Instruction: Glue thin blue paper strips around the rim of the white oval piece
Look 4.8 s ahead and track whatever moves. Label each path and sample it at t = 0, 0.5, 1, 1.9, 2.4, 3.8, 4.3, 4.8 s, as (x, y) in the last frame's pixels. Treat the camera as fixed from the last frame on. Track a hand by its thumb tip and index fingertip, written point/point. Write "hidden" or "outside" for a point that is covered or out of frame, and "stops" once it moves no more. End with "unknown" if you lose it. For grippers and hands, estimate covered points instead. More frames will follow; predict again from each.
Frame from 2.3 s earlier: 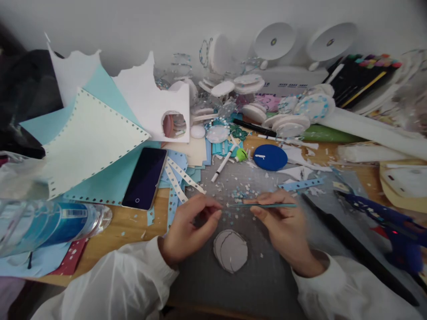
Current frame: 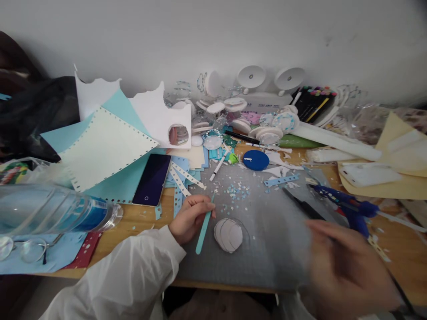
teal tweezers: (204, 230) (204, 233) (206, 232) (211, 232) (210, 232) (208, 233) (208, 235) (214, 236)
blue hot glue gun: (347, 205) (359, 195) (370, 185) (272, 205) (272, 205) (346, 205) (352, 210) (360, 217)
left hand: (216, 205)/(213, 218) (217, 209)/(212, 222) (219, 211)/(215, 223) (224, 216)/(218, 228) (224, 216)/(216, 229) (221, 216)/(216, 226) (222, 214)/(216, 225) (223, 211)/(222, 225)

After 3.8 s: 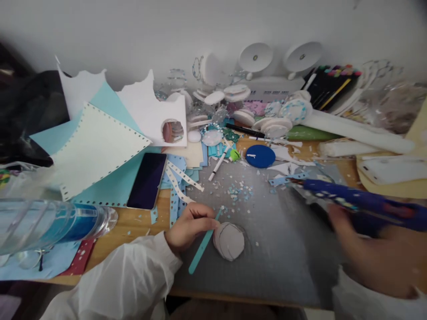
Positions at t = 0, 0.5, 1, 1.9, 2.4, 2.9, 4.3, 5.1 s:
teal tweezers: (204, 244) (203, 246) (210, 248) (288, 187) (280, 202) (288, 209) (274, 205) (273, 196)
blue hot glue gun: (364, 206) (372, 215) (380, 223) stops
white oval piece with wire loops: (230, 241) (230, 241) (230, 241) (230, 241) (237, 237) (237, 236) (238, 238) (235, 239)
left hand: (219, 224)/(213, 235) (219, 224)/(213, 234) (220, 220)/(220, 235) (234, 286)/(243, 217) (235, 259)/(243, 227) (233, 251)/(236, 228) (235, 255)/(235, 230) (236, 263)/(233, 224)

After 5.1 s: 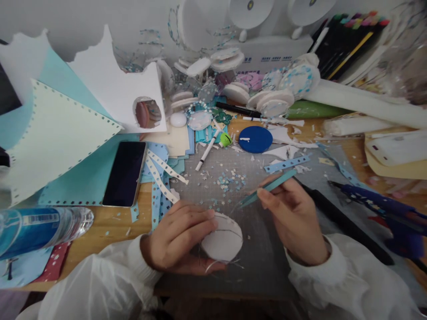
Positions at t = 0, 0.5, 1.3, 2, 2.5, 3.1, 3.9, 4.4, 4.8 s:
teal tweezers: (267, 188) (261, 199) (265, 203) (253, 219) (255, 215) (256, 215) (268, 194) (274, 193) (279, 197)
left hand: (222, 267)/(218, 226) (226, 282)/(217, 229) (225, 266)/(227, 216) (210, 222)/(212, 222) (208, 221)/(216, 220) (209, 221)/(217, 219) (179, 205)/(187, 191) (141, 159)/(115, 152) (142, 156)/(115, 151)
right hand: (259, 190)/(262, 186) (240, 197)/(243, 200) (251, 203)/(263, 204) (238, 221)/(248, 224) (240, 217)/(251, 217) (240, 217)/(251, 218) (260, 193)/(265, 193) (261, 196)/(267, 195) (265, 198)/(269, 197)

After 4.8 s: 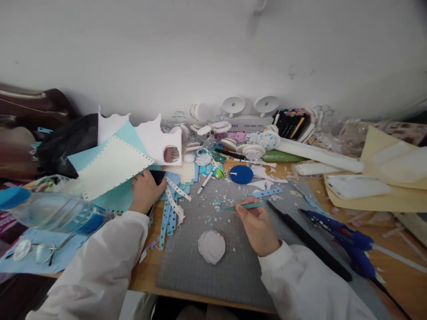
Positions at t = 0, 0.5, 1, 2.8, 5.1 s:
teal tweezers: (247, 206) (247, 206) (250, 206) (205, 244) (190, 239)
blue hot glue gun: (344, 236) (344, 236) (344, 236) (344, 236) (375, 206)
left hand: (164, 180)/(148, 175) (165, 179)/(149, 174) (171, 189)/(166, 182) (203, 245)/(209, 268) (204, 219)/(199, 234)
right hand: (237, 205)/(243, 209) (238, 205)/(244, 208) (240, 205)/(248, 209) (219, 261)/(208, 274) (326, 208)/(353, 220)

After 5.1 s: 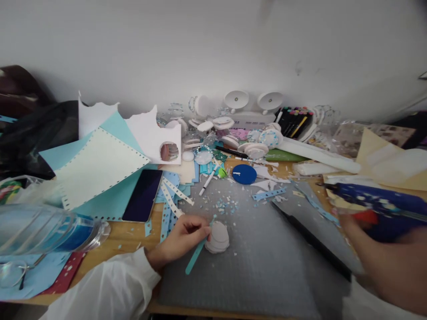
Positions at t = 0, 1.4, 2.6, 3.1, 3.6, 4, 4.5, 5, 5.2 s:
teal tweezers: (198, 251) (195, 252) (193, 251) (197, 255) (198, 258) (203, 254) (267, 206) (262, 209) (260, 210)
blue hot glue gun: (384, 209) (268, 218) hidden hidden (352, 240) stops
white oval piece with wire loops: (217, 237) (217, 237) (217, 237) (217, 237) (217, 237) (217, 237) (217, 236) (231, 246) (230, 242)
left hand: (214, 228)/(206, 243) (211, 233)/(204, 247) (210, 229)/(201, 246) (209, 230)/(208, 245) (207, 229)/(209, 243) (206, 224)/(202, 242) (220, 257)/(213, 221) (217, 260)/(224, 240) (218, 259)/(223, 243)
right hand: (339, 212)/(368, 225) (252, 218)/(262, 227) unknown

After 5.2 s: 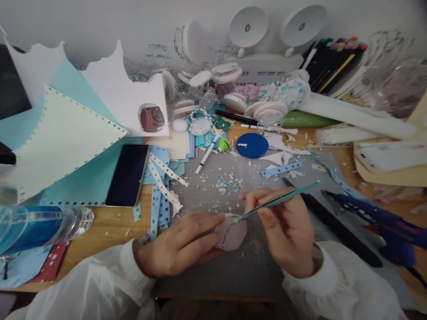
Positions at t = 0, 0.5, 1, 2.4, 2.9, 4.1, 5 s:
teal tweezers: (278, 200) (285, 195) (280, 201) (266, 199) (251, 199) (279, 176) (264, 198)
white oval piece with wire loops: (230, 232) (233, 234) (235, 240) (235, 242) (236, 245) (235, 248) (231, 250)
left hand: (215, 253)/(222, 238) (215, 256)/(230, 246) (215, 264)/(225, 249) (218, 266)/(222, 250) (219, 269)/(221, 252) (218, 273)/(218, 251) (222, 270)/(224, 250)
right hand: (262, 207)/(260, 208) (272, 201)/(271, 200) (263, 211)/(262, 210) (254, 209)/(251, 204) (247, 202)/(245, 204) (269, 178)/(271, 176) (243, 198)/(248, 201)

